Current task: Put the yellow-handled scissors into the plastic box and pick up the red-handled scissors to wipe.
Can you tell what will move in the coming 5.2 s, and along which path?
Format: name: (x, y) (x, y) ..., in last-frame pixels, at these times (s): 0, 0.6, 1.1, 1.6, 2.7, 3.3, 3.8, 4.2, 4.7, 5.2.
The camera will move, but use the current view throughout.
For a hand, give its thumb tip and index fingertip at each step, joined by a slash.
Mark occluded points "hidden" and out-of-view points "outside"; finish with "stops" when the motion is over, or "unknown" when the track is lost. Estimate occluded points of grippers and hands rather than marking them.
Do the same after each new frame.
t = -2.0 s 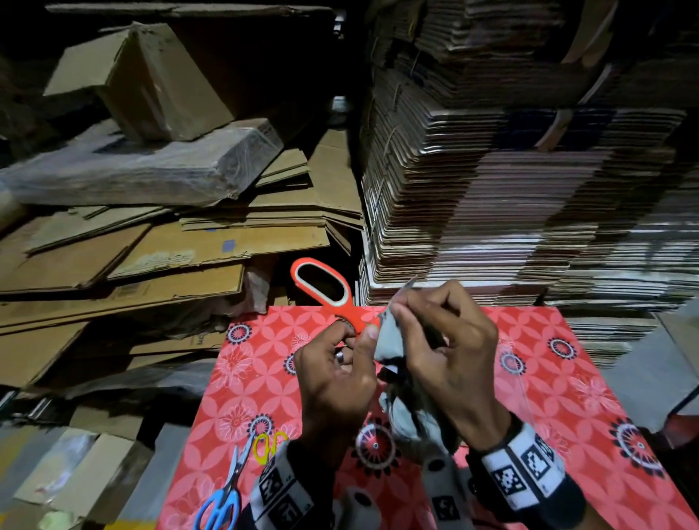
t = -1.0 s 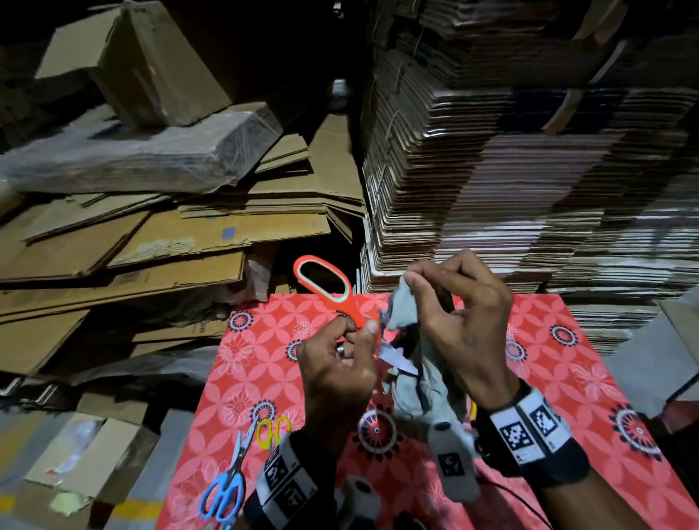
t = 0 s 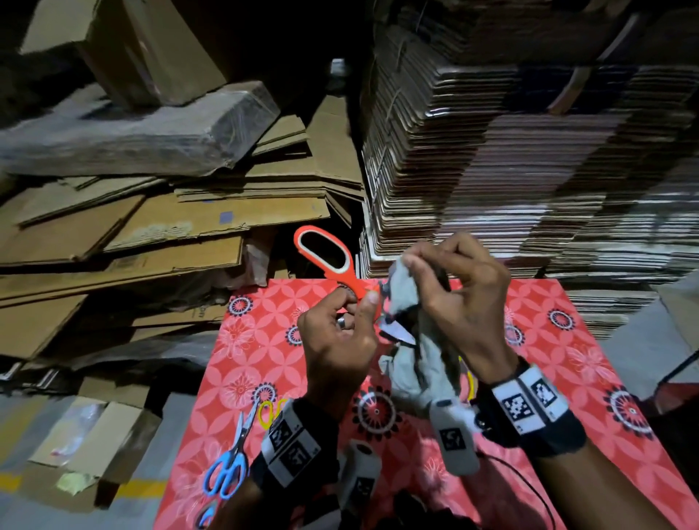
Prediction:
red-handled scissors: (362, 291) (356, 293) (357, 290) (356, 291) (359, 291) (358, 296) (358, 296) (361, 295) (340, 300) (353, 290)
grey-green cloth: (419, 345) (429, 332) (428, 319) (409, 328) (428, 310) (403, 337) (406, 333) (407, 322) (418, 313) (403, 315)
left hand: (372, 289)/(357, 325) (360, 282)/(348, 319) (360, 282)/(352, 318) (372, 284)/(357, 323) (366, 281)/(353, 316) (372, 292)/(354, 328) (370, 293)/(354, 330) (373, 293)/(350, 332) (342, 285)/(332, 323) (361, 282)/(343, 320)
right hand: (411, 258)/(408, 252) (434, 249)/(440, 237) (424, 241)/(419, 234) (408, 247)/(415, 209) (409, 249)/(450, 183) (389, 270)/(411, 211) (391, 271)/(410, 228) (398, 262)/(428, 222) (430, 242)/(449, 218) (385, 258)/(405, 239)

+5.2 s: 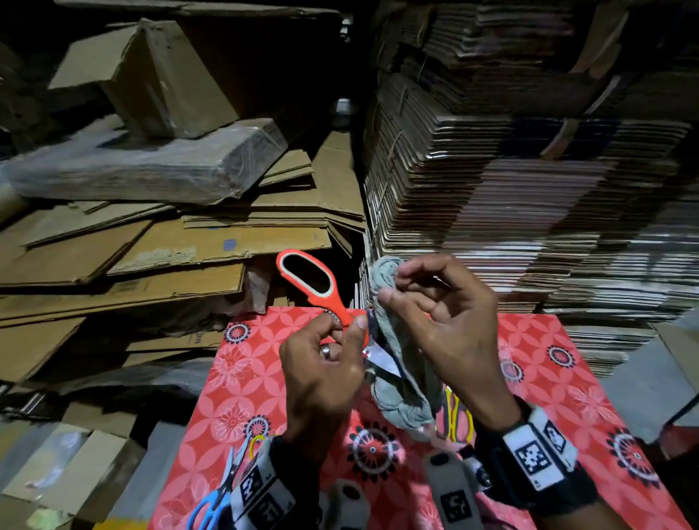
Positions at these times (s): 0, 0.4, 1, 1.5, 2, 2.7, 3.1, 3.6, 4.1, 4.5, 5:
red-handled scissors: (353, 325) (338, 334) (352, 338) (353, 330) (358, 337) (363, 338) (364, 340) (360, 330) (356, 331) (363, 335) (362, 333)
grey-green cloth: (402, 352) (407, 344) (402, 356) (408, 338) (399, 358) (400, 361) (410, 358) (401, 361) (395, 370) (403, 360) (402, 367)
left hand: (361, 317)/(342, 354) (347, 323)/(330, 363) (361, 328)/(340, 367) (356, 320)/(347, 353) (362, 331)/(353, 368) (368, 330)/(357, 364) (365, 335)/(353, 368) (364, 325)/(354, 359) (362, 324)/(352, 359) (364, 327)/(356, 362) (366, 330)/(361, 362)
right hand: (385, 294)/(404, 278) (424, 281)/(441, 267) (397, 287)/(413, 277) (397, 292)/(417, 280) (383, 307)/(398, 293) (387, 317)/(400, 304) (397, 308)/(409, 298) (383, 313)/(394, 303) (373, 328)/(382, 320) (386, 312)/(399, 301) (383, 327)/(394, 318)

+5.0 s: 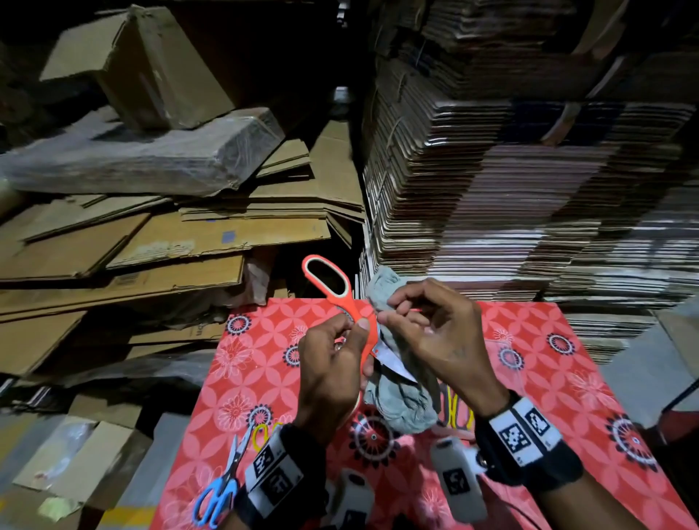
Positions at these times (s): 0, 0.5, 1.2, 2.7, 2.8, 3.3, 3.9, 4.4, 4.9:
red-handled scissors: (362, 322) (362, 325) (362, 326) (335, 309) (336, 307) (366, 293) (368, 314) (361, 321) (366, 331)
grey-green cloth: (401, 355) (398, 352) (396, 357) (400, 391) (401, 393) (396, 397) (420, 406) (415, 411) (444, 344)
left hand: (365, 320)/(361, 351) (365, 321)/(357, 353) (362, 319)/(359, 353) (339, 303)/(339, 310) (341, 304)/(346, 311) (319, 312)/(333, 301) (375, 316)/(376, 331) (359, 305)/(360, 350) (366, 315)/(355, 359)
right hand: (382, 316)/(393, 307) (389, 305)/(396, 299) (387, 314)/(394, 309) (413, 334)/(407, 322) (402, 335)/(396, 331) (416, 325)/(413, 340) (417, 342)/(410, 338) (418, 350)/(416, 351) (445, 312)/(448, 287)

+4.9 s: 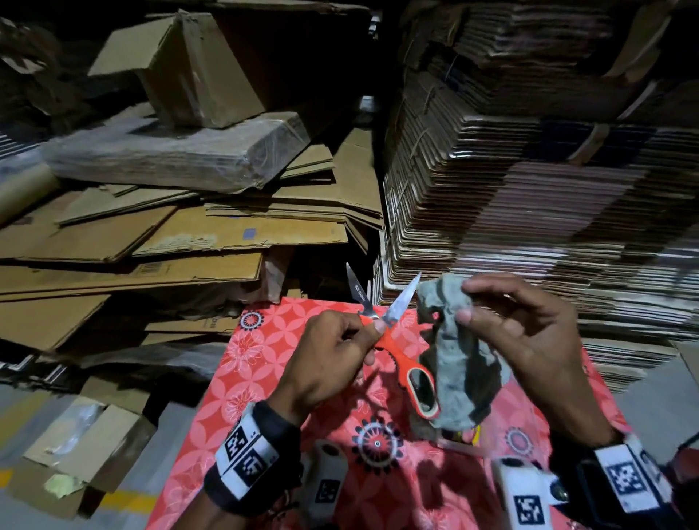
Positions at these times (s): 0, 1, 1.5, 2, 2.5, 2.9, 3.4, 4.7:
red-handled scissors: (381, 333) (387, 364) (384, 352) (378, 349) (375, 352) (375, 357) (383, 357) (377, 352)
grey-green cloth: (459, 352) (433, 363) (451, 345) (383, 359) (387, 349) (389, 345) (409, 356) (396, 349)
left hand: (382, 318)/(368, 361) (388, 350)/(355, 382) (385, 341)/(359, 381) (378, 332)/(360, 377) (372, 337)/(351, 373) (372, 341)/(345, 377) (385, 343)/(353, 383) (375, 335)/(349, 375)
right hand: (461, 321)/(466, 296) (423, 302)/(425, 287) (477, 283)/(487, 272) (405, 339)/(392, 308) (397, 358)/(385, 319) (400, 353)/(382, 321) (419, 325)/(406, 315) (409, 339)/(399, 335)

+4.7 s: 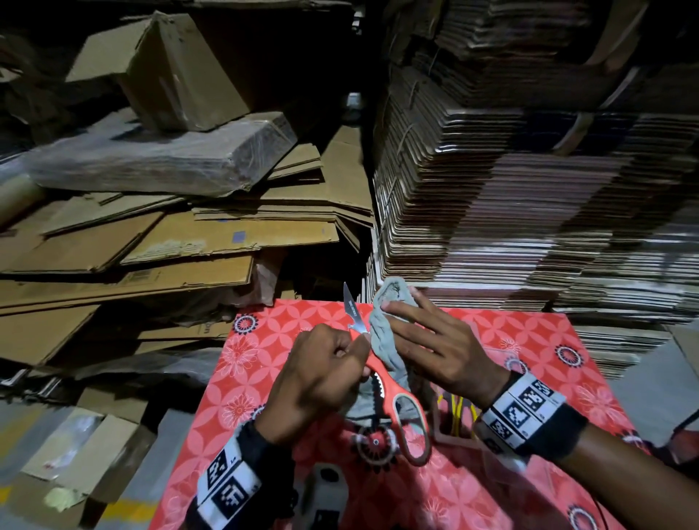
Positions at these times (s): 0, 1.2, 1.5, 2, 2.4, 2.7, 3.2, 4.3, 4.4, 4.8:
red-handled scissors: (368, 352) (357, 343) (357, 344) (359, 333) (371, 345) (371, 348) (373, 352) (375, 351) (372, 350) (381, 362)
grey-green cloth: (388, 348) (411, 338) (414, 368) (375, 307) (398, 321) (396, 313) (410, 341) (407, 334) (408, 338) (426, 353)
left hand: (365, 335)/(341, 377) (358, 336)/(343, 382) (361, 332)/(340, 372) (359, 321)/(365, 349) (375, 339)/(350, 377) (373, 342)/(356, 378) (377, 346)/(352, 386) (381, 345)/(349, 384) (380, 344)/(350, 383) (387, 357)/(357, 393)
right hand: (399, 337)/(390, 333) (438, 296)/(419, 294) (434, 302)/(419, 301) (383, 330)/(375, 309) (400, 304)/(399, 300) (386, 333)/(381, 331) (406, 319)/(401, 311) (422, 294)/(419, 278) (415, 299)/(411, 287) (436, 294)/(436, 280)

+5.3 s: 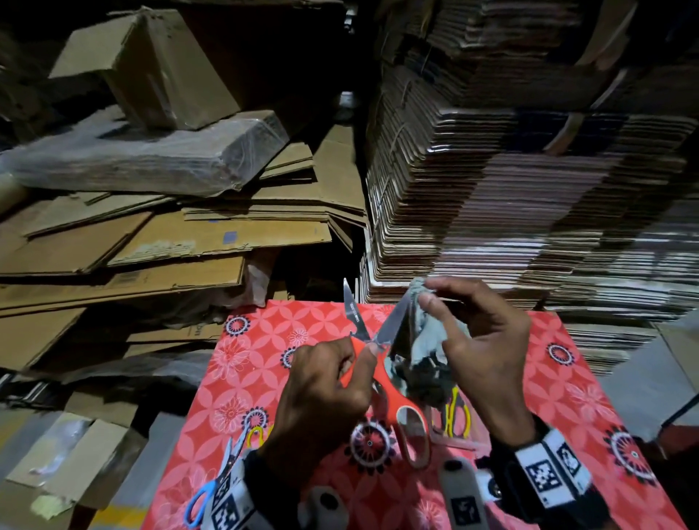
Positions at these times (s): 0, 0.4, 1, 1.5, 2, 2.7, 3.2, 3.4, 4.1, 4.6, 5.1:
red-handled scissors: (368, 350) (359, 337) (359, 350) (369, 351) (368, 352) (368, 351) (371, 355) (364, 343) (373, 352) (369, 356) (368, 360)
grey-green cloth: (424, 344) (370, 393) (408, 405) (384, 400) (376, 399) (374, 393) (389, 373) (379, 399) (400, 358) (392, 359) (375, 392)
left hand: (374, 345)/(343, 390) (360, 331)/(352, 371) (357, 338)/(338, 381) (376, 372)/(383, 370) (361, 387)/(378, 370) (369, 373)/(358, 382) (379, 377)/(377, 378) (370, 369)/(370, 372) (379, 374)/(369, 378) (375, 377)/(370, 381) (367, 379)/(359, 387)
right hand: (426, 297)/(432, 287) (378, 334)/(375, 319) (402, 348)/(410, 318) (399, 327)/(421, 310) (388, 341)/(385, 339) (380, 341)/(378, 328) (405, 316)/(412, 310) (389, 345)/(392, 342) (417, 306)/(426, 303) (407, 323)/(413, 319) (391, 362)/(395, 360)

